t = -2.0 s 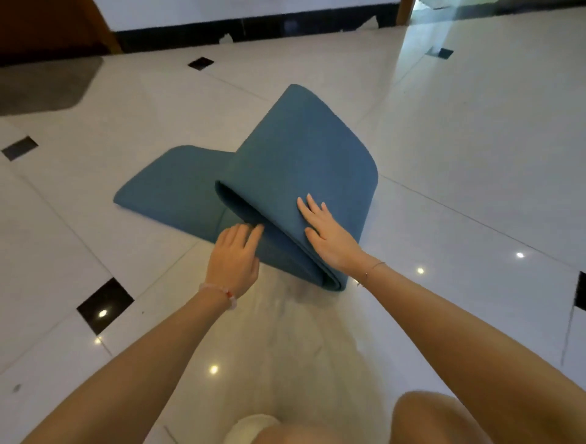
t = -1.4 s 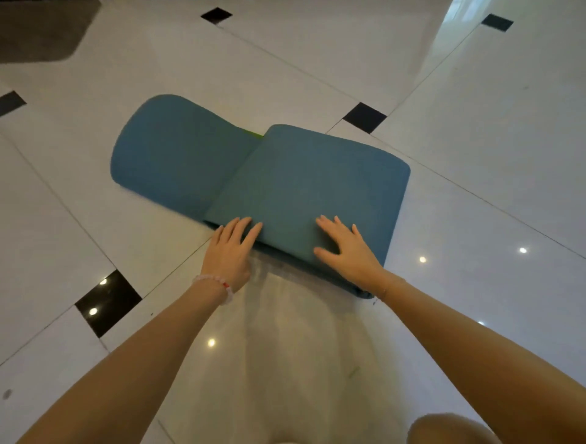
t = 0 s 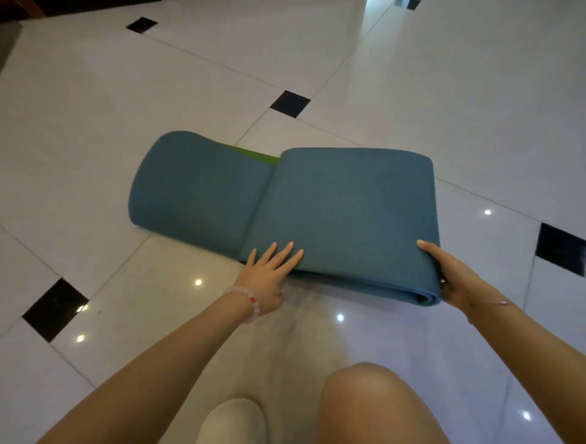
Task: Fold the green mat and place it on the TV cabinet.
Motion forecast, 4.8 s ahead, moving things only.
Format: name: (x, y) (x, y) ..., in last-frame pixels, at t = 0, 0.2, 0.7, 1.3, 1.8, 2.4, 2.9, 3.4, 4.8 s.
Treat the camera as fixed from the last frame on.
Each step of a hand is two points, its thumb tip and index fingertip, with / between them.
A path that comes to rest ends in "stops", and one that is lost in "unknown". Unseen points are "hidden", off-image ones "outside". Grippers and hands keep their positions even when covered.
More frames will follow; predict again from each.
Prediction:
blue-green yoga mat: (307, 212) (361, 226) (295, 154) (222, 195) (222, 197) (201, 163) (202, 142) (214, 134) hidden
left hand: (282, 292)/(300, 247) (336, 312)/(360, 267) (300, 273)/(291, 241) (201, 274)/(191, 255) (220, 270)/(223, 271) (217, 229)/(191, 155) (213, 173)/(204, 120) (231, 118)/(227, 80) unknown
right hand: (414, 239)/(412, 252) (507, 248)/(492, 264) (343, 184)/(331, 134) (262, 246)/(259, 225) (280, 238)/(286, 253) (256, 169)/(255, 197) (294, 138)/(270, 167) (349, 3)/outside unknown

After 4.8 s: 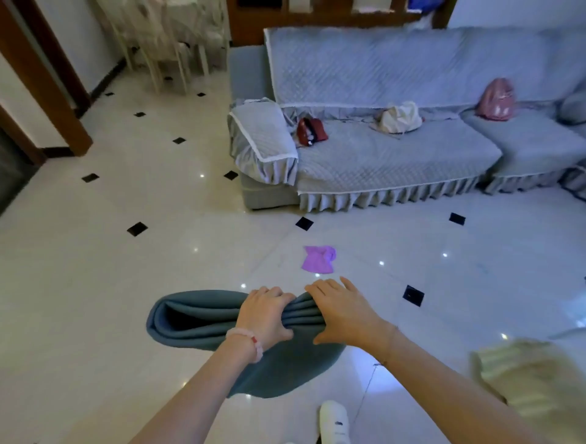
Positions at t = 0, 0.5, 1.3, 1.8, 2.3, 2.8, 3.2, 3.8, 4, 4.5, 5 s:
blue-green yoga mat: (270, 343) (349, 295) (474, 207) (522, 164) outside outside outside outside outside outside outside
left hand: (295, 324)/(297, 291) (375, 280)/(382, 261) (493, 211)/(510, 176) (517, 168)/(548, 142) (582, 156)/outside outside outside outside outside outside outside
right hand: (312, 335)/(306, 290) (393, 299)/(398, 273) (520, 217)/(530, 199) (557, 178)/(570, 164) outside outside outside outside outside outside outside

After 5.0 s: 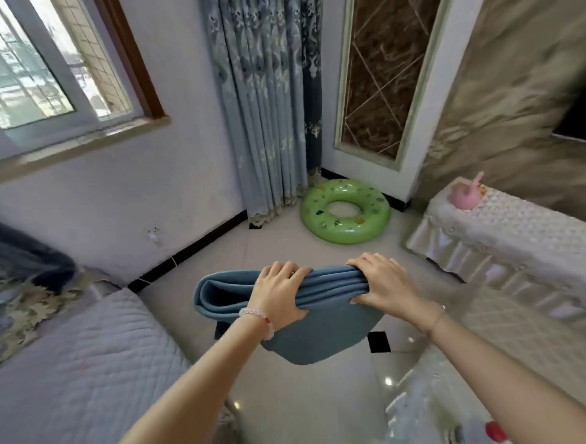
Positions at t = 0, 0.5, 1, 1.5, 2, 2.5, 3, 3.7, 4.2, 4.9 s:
blue-green yoga mat: (305, 311) (349, 236) (409, 183) (467, 166) (537, 163) (584, 150) (555, 171) (537, 204) (562, 171) (535, 203)
left hand: (306, 311)/(308, 272) (353, 224)/(360, 200) (406, 183)/(414, 166) (468, 166)/(483, 155) (536, 163)/(552, 154) (575, 163)/outside (553, 183)/(565, 177) (502, 222)/(525, 224) (548, 176)/(552, 175) (499, 201)/(495, 206)
right hand: (347, 298)/(344, 262) (385, 226)/(387, 204) (440, 181)/(447, 164) (495, 171)/(506, 161) (571, 171)/outside outside (583, 201)/outside (551, 243)/(561, 231) (569, 192)/(566, 192) (539, 215)/(522, 226)

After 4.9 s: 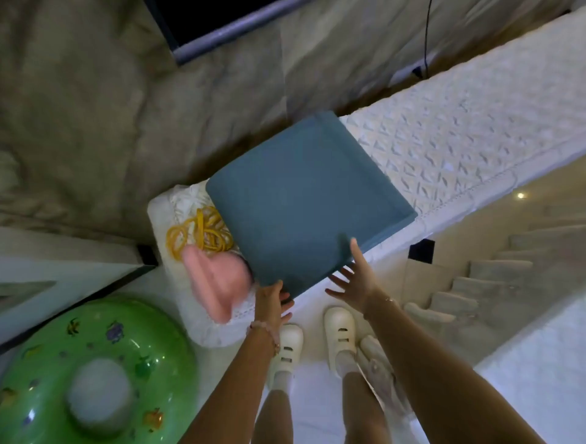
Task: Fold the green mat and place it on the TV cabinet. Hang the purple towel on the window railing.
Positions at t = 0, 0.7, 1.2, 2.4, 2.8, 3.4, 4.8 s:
left hand: (282, 282)/(282, 281) (257, 269)/(258, 253) (270, 261)/(277, 248) unknown
right hand: (349, 243)/(336, 257) (325, 249)/(327, 253) (348, 254)/(338, 256) unknown

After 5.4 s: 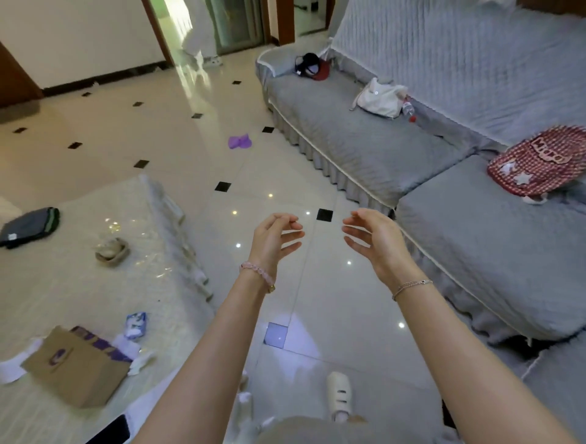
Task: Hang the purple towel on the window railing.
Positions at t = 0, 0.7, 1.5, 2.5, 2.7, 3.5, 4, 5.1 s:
purple towel: (240, 142) (240, 142) (240, 142) (240, 142) (240, 142) (238, 142) (240, 133) (235, 42)
left hand: (291, 219)/(298, 220) (254, 121)/(259, 119) (210, 64)/(214, 63) (188, 49)/(191, 48) (192, 53)/(195, 52) (213, 125)/(215, 125) (208, 119)/(210, 120) (210, 11)/(211, 9)
right hand: (357, 212)/(350, 214) (293, 111)/(289, 113) (241, 59)/(238, 61) (213, 48)/(210, 47) (218, 54)/(215, 53) (239, 134)/(239, 134) (237, 121)/(237, 121) (230, 19)/(229, 16)

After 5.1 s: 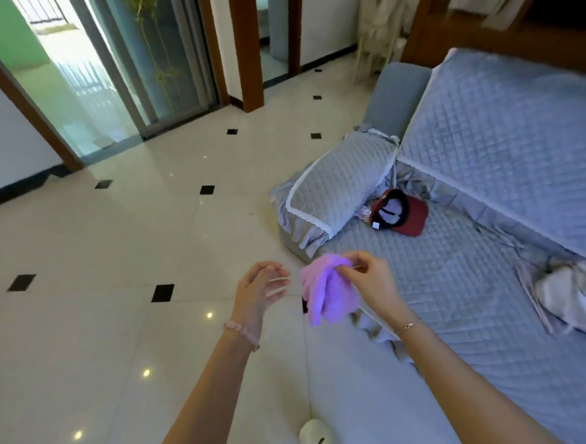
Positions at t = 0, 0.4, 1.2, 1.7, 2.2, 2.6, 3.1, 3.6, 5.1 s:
purple towel: (329, 288) (397, 345) outside hidden hidden hidden hidden hidden hidden
left hand: (275, 268)/(282, 267) (343, 285)/(349, 290) unknown
right hand: (339, 269)/(336, 264) (425, 334)/(429, 328) unknown

